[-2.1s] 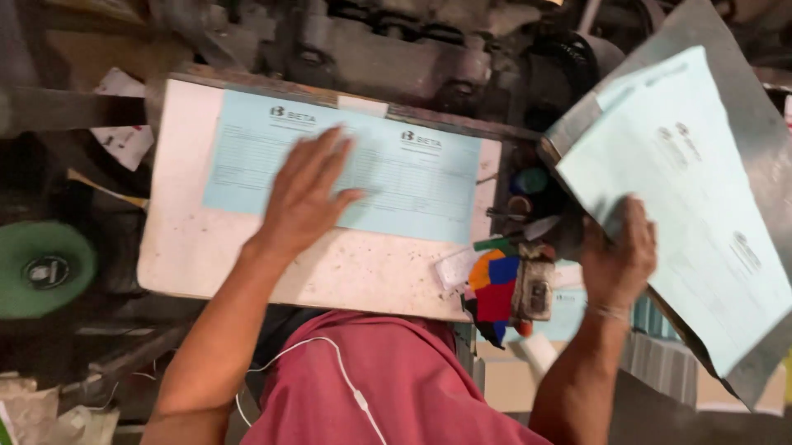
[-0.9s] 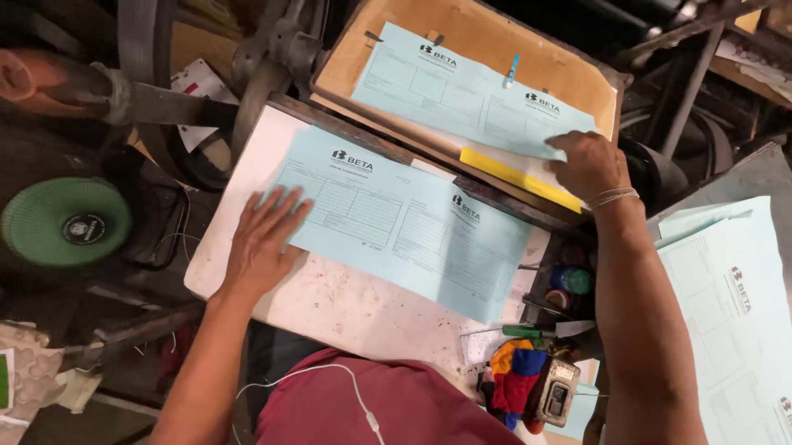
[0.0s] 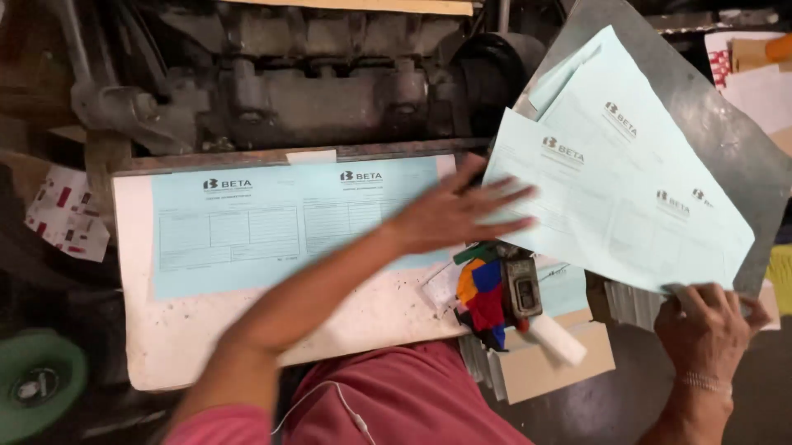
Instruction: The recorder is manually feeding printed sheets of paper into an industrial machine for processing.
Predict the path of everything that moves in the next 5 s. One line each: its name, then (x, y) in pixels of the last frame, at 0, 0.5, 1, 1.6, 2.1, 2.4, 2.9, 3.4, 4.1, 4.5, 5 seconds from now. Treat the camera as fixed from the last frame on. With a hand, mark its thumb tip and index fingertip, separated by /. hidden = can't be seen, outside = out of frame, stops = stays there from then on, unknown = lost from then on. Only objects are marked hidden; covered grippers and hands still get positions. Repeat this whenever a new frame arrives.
light blue printed form: (613, 210) (454, 134) (338, 84) hidden hidden hidden (294, 162) (244, 236) (310, 213) stops
light blue printed form: hidden (638, 210) (638, 210) (638, 210) (625, 218) (531, 171) (397, 97) (320, 65) hidden hidden (341, 143)
light blue printed form: hidden hidden hidden hidden hidden (653, 197) (653, 197) (653, 197) (658, 194) (578, 216) (406, 102)
left hand: (477, 219)/(499, 167) (316, 127)/(341, 131) (204, 280)/(140, 244) (257, 294)/(200, 243) (468, 228)/(481, 173) (389, 163)/(393, 164) (220, 176)/(240, 153) (234, 288)/(184, 240) (284, 269)/(223, 192) (457, 204)/(463, 198) (249, 165)/(249, 134)
right hand: (679, 310)/(676, 310) (578, 223)/(562, 207) (456, 112)/(460, 101) (521, 211)/(569, 159) (561, 225)/(548, 211) (602, 257)/(598, 255) (495, 124)/(490, 121) (416, 126)/(403, 98) (620, 205)/(622, 170) (571, 266)/(564, 256) (515, 136)/(517, 139)

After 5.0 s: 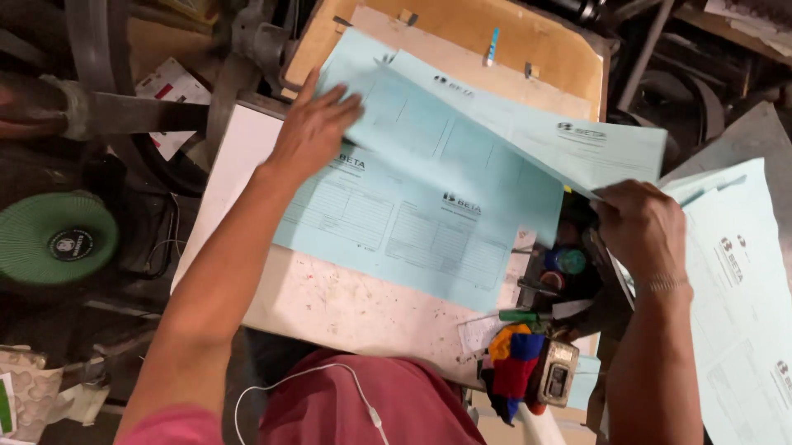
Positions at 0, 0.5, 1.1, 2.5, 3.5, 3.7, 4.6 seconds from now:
light blue printed form: (433, 142) (382, 233) (396, 201) hidden hidden hidden hidden
light blue printed form: (517, 127) (448, 84) hidden (368, 217) (454, 200) (454, 200) hidden
light blue printed form: (730, 315) (730, 315) (736, 307) (439, 82) (466, 10) outside (376, 218)
light blue printed form: hidden hidden hidden (668, 293) (663, 286) (611, 223) (443, 83)
left hand: (344, 132)/(357, 105) (299, 266)/(294, 204) (337, 244)/(307, 183) (263, 239)/(288, 210) (544, 259)/(589, 238) (508, 196)/(505, 198) (264, 233)/(288, 210)
right hand: (605, 194)/(605, 197) (524, 160)/(523, 134) (628, 290)/(670, 272) (520, 137)/(520, 127) (592, 287)/(582, 270) (620, 314)/(619, 305) (519, 146)/(519, 131)

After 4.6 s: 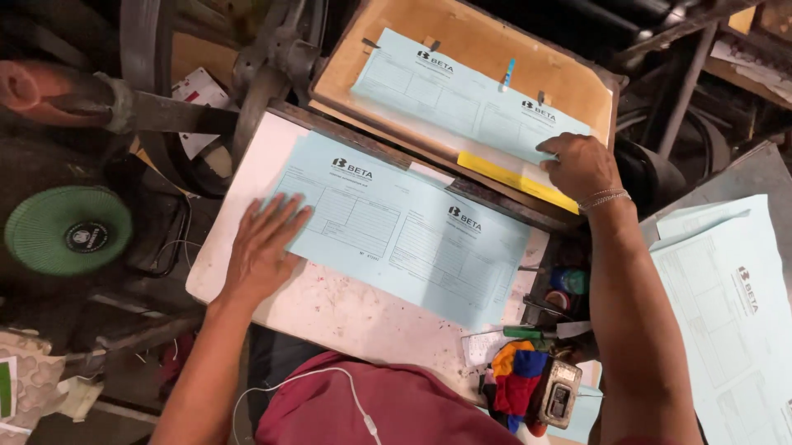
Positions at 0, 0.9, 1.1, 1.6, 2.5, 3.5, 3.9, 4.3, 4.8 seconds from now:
light blue printed form: (396, 229) (437, 203) (437, 203) (437, 203) hidden hidden hidden hidden hidden
light blue printed form: (470, 99) hidden hidden (478, 76) (405, 205) (369, 222) (369, 222) hidden hidden
light blue printed form: (736, 334) (738, 317) (704, 304) (552, 142) hidden (468, 87) (403, 167) (360, 206) (424, 195)
light blue printed form: hidden hidden (765, 315) (765, 315) (765, 315) (565, 210) (472, 82) (475, 75) hidden
light blue printed form: hidden hidden hidden hidden hidden (709, 314) (709, 314) (709, 314) (728, 328)
left hand: (287, 236)/(312, 215) (483, 228)/(488, 178) (579, 257)/(625, 243) (401, 127)/(403, 75) (334, 250)/(322, 195) (430, 134)/(439, 84) (292, 156)/(323, 147) (303, 256)/(291, 194) (329, 239)/(305, 178)
right hand: (543, 163)/(544, 148) (635, 282)/(634, 275) (599, 298)/(598, 296) (634, 232)/(627, 230) (605, 248)/(636, 229) (663, 335)/(654, 331) (578, 152)/(576, 147) (533, 186)/(542, 146) (624, 306)/(665, 292)

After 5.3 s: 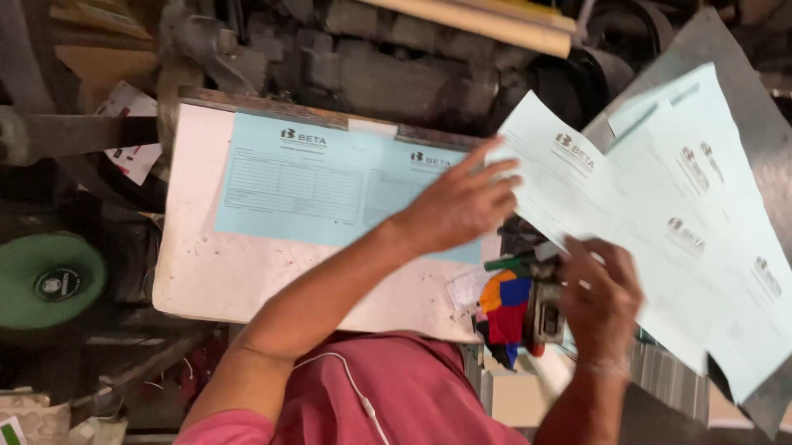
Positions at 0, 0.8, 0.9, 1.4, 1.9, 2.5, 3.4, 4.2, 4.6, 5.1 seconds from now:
light blue printed form: hidden (341, 226) (343, 231) (342, 191) (342, 191) (342, 191) hidden hidden hidden hidden
light blue printed form: (625, 222) (379, 61) (375, 65) hidden hidden (373, 53) (347, 206) (347, 204) (347, 204) hidden
light blue printed form: (718, 235) (718, 235) (718, 235) (718, 235) (674, 247) (494, 105) hidden (388, 15) (361, 102) (298, 231)
light blue printed form: hidden hidden hidden hidden hidden (679, 271) (627, 251) (545, 172) (439, 81) (373, 54)
left hand: (501, 204)/(515, 192) (239, 249)/(262, 223) (238, 257)/(256, 222) (285, 263)/(245, 210) (516, 241)/(535, 203) (325, 123)/(309, 66) (273, 263)/(246, 215) (397, 122)/(404, 105) (262, 116)/(282, 80) (250, 256)/(231, 210)
right hand: (569, 256)/(557, 248) (480, 99)/(479, 91) (471, 108)/(471, 90) (564, 239)/(619, 205) (576, 237)/(585, 220) (596, 188)/(586, 193) (500, 220)/(518, 181) (603, 260)/(598, 252) (531, 142)/(527, 144) (459, 122)/(451, 97)

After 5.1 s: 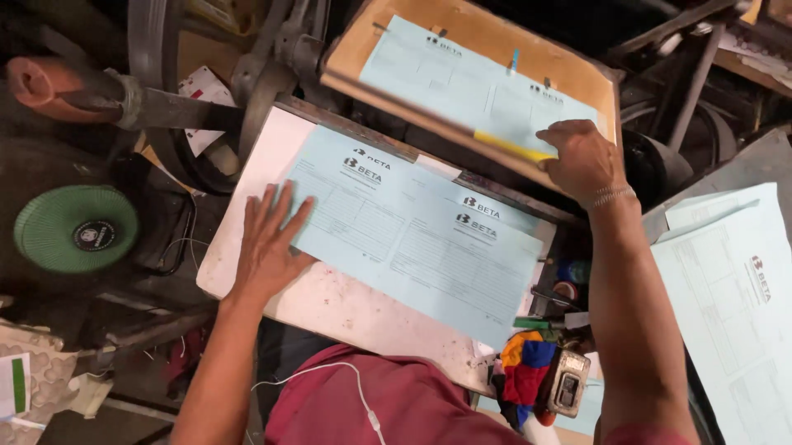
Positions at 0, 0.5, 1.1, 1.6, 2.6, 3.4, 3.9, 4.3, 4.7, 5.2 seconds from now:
light blue printed form: (402, 247) (465, 231) (465, 231) (465, 231) hidden hidden hidden hidden hidden hidden
light blue printed form: (483, 89) (507, 76) (544, 55) (472, 158) (434, 217) (434, 217) hidden hidden hidden hidden
light blue printed form: (736, 328) (736, 328) (685, 307) (554, 142) hidden (505, 93) (411, 212) (403, 239) (423, 225) (423, 225)
light blue printed form: hidden hidden (775, 334) (775, 334) (751, 324) (598, 220) (487, 95) (501, 91) (515, 87) (534, 81)
light blue printed form: hidden hidden hidden hidden hidden (771, 352) (771, 352) (771, 352) (764, 358) (650, 262)
left hand: (315, 250)/(313, 203) (342, 246)/(323, 197) (562, 246)/(563, 244) (364, 131)/(390, 112) (344, 243)/(330, 183) (458, 139)/(474, 89) (301, 209)/(331, 195) (327, 285)/(315, 222) (361, 259)/(347, 191) (524, 205)/(531, 212)
right hand: (542, 168)/(541, 143) (628, 310)/(710, 298) (633, 328)/(630, 322) (636, 215)/(631, 211) (649, 323)/(703, 311) (670, 331)/(661, 339) (576, 162)/(577, 154) (581, 247)/(596, 225) (669, 328)/(683, 311) (641, 353)/(636, 341)

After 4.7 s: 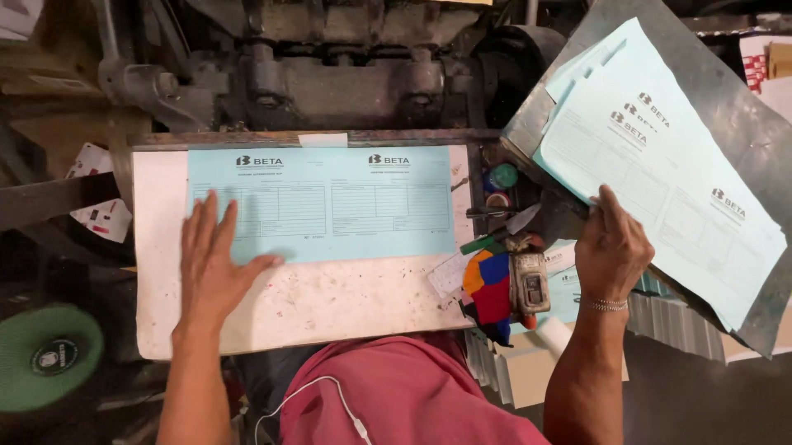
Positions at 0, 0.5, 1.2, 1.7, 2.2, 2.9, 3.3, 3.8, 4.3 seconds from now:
light blue printed form: (341, 32) (351, 18) (314, 202) (320, 206) (320, 201) (320, 201) hidden hidden hidden
light blue printed form: (662, 204) (528, 155) (324, 35) hidden hidden (285, 50) (244, 225) (295, 203) (295, 203)
light blue printed form: hidden (650, 195) (650, 195) (650, 195) (658, 222) (442, 98) (299, 59) hidden hidden
light blue printed form: hidden hidden hidden hidden hidden (604, 217) (604, 217) (586, 216) (564, 211)
left hand: (282, 260)/(235, 201) (405, 146)/(413, 150) (194, 242)/(217, 217) (255, 278)/(211, 235) (369, 219)/(335, 162) (284, 135)/(255, 72) (176, 270)/(195, 241) (240, 281)/(203, 235) (471, 223)/(503, 198)
right hand: (595, 208)/(602, 187) (569, 243)/(561, 234) (448, 68)/(446, 62) (480, 165)/(483, 143) (571, 207)/(593, 188) (573, 176)/(557, 178) (422, 84)/(423, 73) (483, 220)/(499, 174) (534, 230)/(519, 219)

